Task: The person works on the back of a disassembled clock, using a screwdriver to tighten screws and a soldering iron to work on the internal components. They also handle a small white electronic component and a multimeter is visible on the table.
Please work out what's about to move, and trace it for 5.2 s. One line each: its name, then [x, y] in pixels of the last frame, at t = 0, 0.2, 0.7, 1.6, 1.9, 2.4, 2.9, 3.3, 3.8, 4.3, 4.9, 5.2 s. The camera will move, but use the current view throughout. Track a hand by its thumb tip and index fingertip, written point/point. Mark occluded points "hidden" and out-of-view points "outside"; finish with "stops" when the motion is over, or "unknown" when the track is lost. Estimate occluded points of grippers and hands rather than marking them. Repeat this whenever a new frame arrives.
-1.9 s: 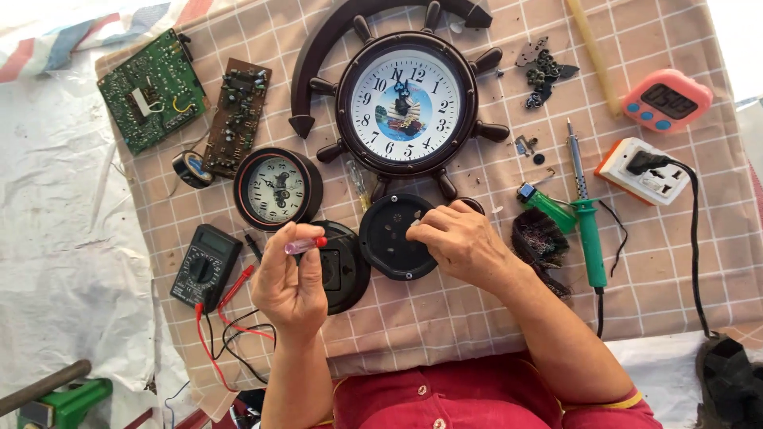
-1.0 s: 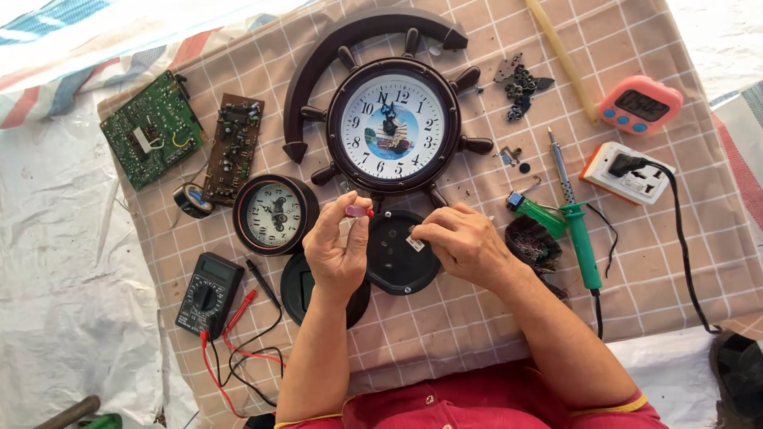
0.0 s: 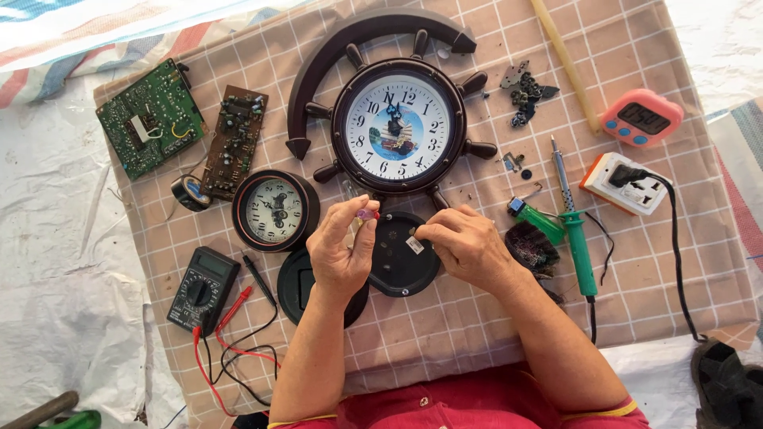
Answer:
small screwdriver with clear handle and red collar: [370, 214] [376, 217] [376, 218] [399, 217] [399, 218] [402, 222] [406, 226] [404, 225] [402, 225] stops
left hand: [372, 217]/[367, 198] [378, 219]/[376, 200] [374, 221]/[376, 206] [394, 230]/[391, 207] [402, 230]/[391, 210] [392, 231]/[396, 212] [399, 228]/[399, 209] [402, 230]/[407, 207] [404, 227]/[402, 212] [409, 230]/[401, 212] [411, 229]/[402, 209] [404, 223]/[402, 209]
right hand: [428, 231]/[411, 234] [430, 233]/[413, 236] [404, 236]/[392, 211] [401, 220]/[394, 222] [404, 220]/[399, 222] [400, 230]/[384, 215] [408, 228]/[393, 219] [400, 233]/[395, 217] [404, 233]/[398, 216] [400, 234]/[395, 220] [400, 229]/[398, 219] [399, 227]/[393, 216]

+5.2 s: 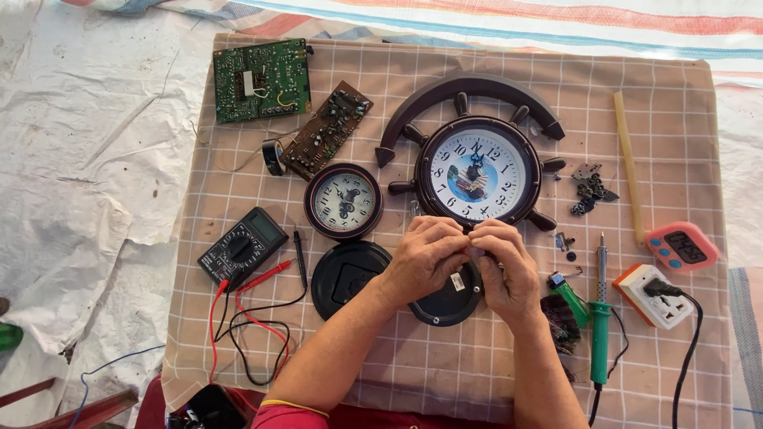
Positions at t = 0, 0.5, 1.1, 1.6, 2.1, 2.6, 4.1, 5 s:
small screwdriver with clear handle and red collar: [472, 251] [472, 255] [463, 246] [456, 238] [483, 276] [487, 282] [484, 281] [486, 290]
left hand: [473, 253]/[476, 241] [474, 255]/[476, 244] [473, 257]/[475, 246] [464, 245]/[465, 230] [487, 285]/[492, 272] [493, 291]/[501, 278] [494, 289]/[495, 283] [498, 295]/[509, 286]
right hand: [479, 254]/[473, 243] [476, 259]/[471, 240] [472, 262]/[467, 247] [501, 242]/[497, 227] [518, 220]/[515, 211] [511, 220]/[504, 214] [507, 220]/[495, 217] [502, 221]/[490, 217]

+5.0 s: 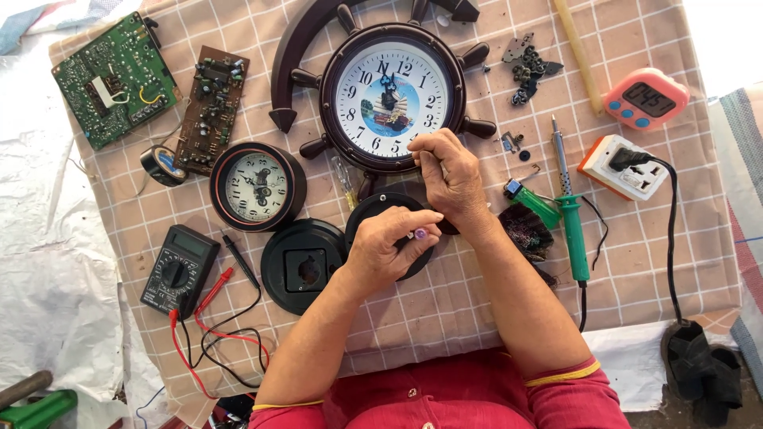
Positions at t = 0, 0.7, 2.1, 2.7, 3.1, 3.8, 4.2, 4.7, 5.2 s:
small screwdriver with clear handle and red collar: [421, 234] [423, 226] [431, 216] [425, 219] [431, 216] [426, 216] [424, 216] [418, 216] [416, 217]
left hand: [436, 235]/[444, 221] [429, 224]/[441, 212] [434, 224]/[423, 221] [437, 225]/[432, 219] [420, 237]/[411, 224] [434, 228]/[421, 214] [431, 221]/[430, 215] stops
right hand: [423, 148]/[408, 148] [429, 204]/[400, 201] [425, 233]/[413, 232] [428, 228]/[410, 227] [429, 230]/[430, 222] [421, 234]/[425, 224] [428, 231]/[416, 223] [426, 222]/[410, 219] [422, 224]/[411, 220]

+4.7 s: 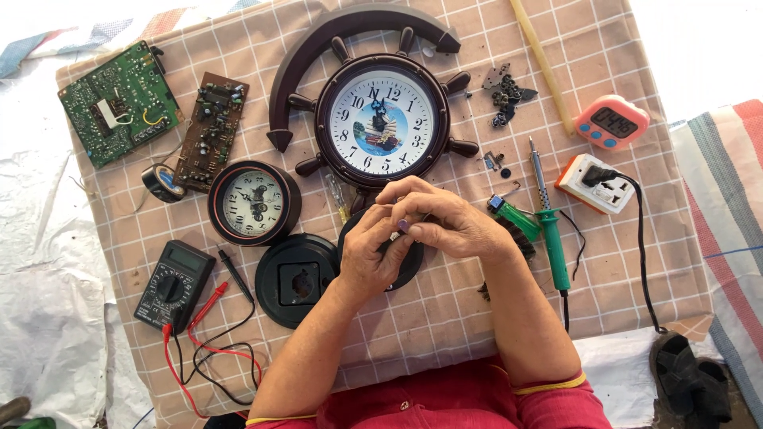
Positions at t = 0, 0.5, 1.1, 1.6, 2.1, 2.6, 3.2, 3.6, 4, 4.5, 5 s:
small screwdriver with clear handle and red collar: [403, 226] [401, 228] [400, 228] [398, 226] [395, 225] [347, 200] [335, 201] [343, 214] [355, 230] [393, 232] [444, 235]
small round white plastic component: [428, 51] [428, 51] [428, 51] [428, 51] [428, 51] [408, 104] [385, 164] [371, 202] [376, 232] [375, 224] [374, 216]
left hand: [416, 231]/[415, 224] [420, 233]/[418, 223] [418, 233]/[415, 222] [415, 233]/[413, 222] [409, 230]/[411, 227] [355, 209]/[364, 189] [340, 207]/[346, 188] [365, 215]/[362, 201] [380, 226]/[378, 217] [387, 228]/[393, 230] [377, 214]/[372, 214]
right hand: [410, 231]/[395, 230] [406, 233]/[397, 231] [400, 234]/[396, 229] [398, 239]/[397, 230] [399, 231]/[393, 223] [441, 72]/[432, 61] [427, 53]/[432, 50] [391, 183]/[381, 183] [395, 214]/[386, 212] [367, 242]/[359, 227] [472, 243]/[476, 231]

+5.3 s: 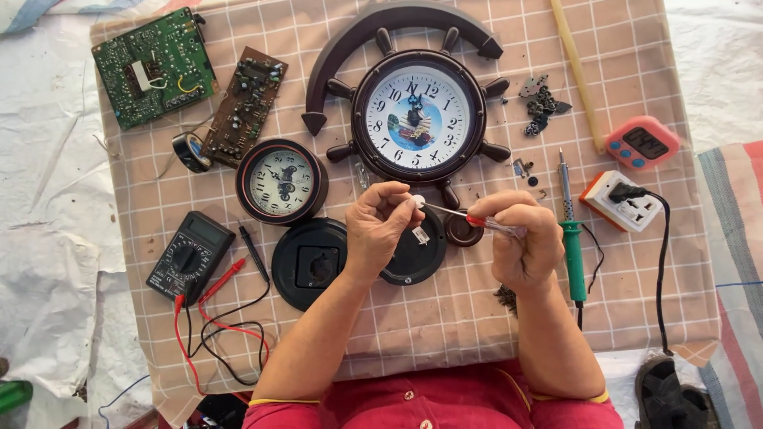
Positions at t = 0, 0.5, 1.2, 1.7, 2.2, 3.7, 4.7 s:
small screwdriver with clear handle and red collar: [478, 220] [463, 221] [472, 211] [455, 220] [457, 218] [481, 206] [474, 202]
small round white plastic component: [417, 201] [416, 203] [419, 228] stops
left hand: [414, 201]/[409, 192] [414, 205]/[411, 197] [411, 220]/[418, 214] [413, 222]/[418, 215] [405, 254]/[406, 250] [363, 258]/[358, 264] [365, 250]/[355, 259]
right hand: [499, 234]/[497, 222] [480, 232]/[479, 221] [486, 212]/[483, 204] [443, 222]/[438, 218] [457, 212]/[450, 204] [492, 191]/[483, 180] [485, 187]/[477, 178]

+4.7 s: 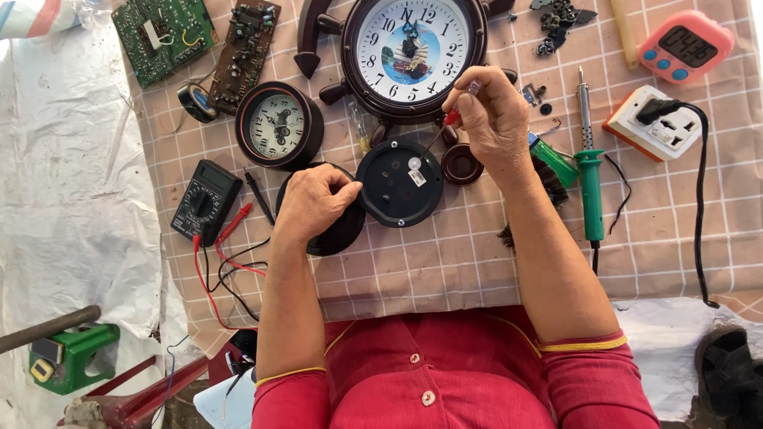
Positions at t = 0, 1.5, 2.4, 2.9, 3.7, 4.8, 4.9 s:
small screwdriver with clear handle and red collar: [453, 117] [452, 117] [437, 126] [427, 143] hidden hidden hidden
left hand: [357, 185]/[349, 195] [356, 189]/[354, 180] [379, 172]/[380, 165] [386, 159]/[387, 150] [433, 161]/[450, 146] [428, 159]/[457, 147] [434, 161]/[459, 141]
right hand: [461, 96]/[456, 90] [461, 95]/[457, 89] [428, 126]/[424, 119] [410, 147]/[417, 143] [424, 167]/[427, 166] [429, 167]/[433, 171] [427, 168]/[432, 170]

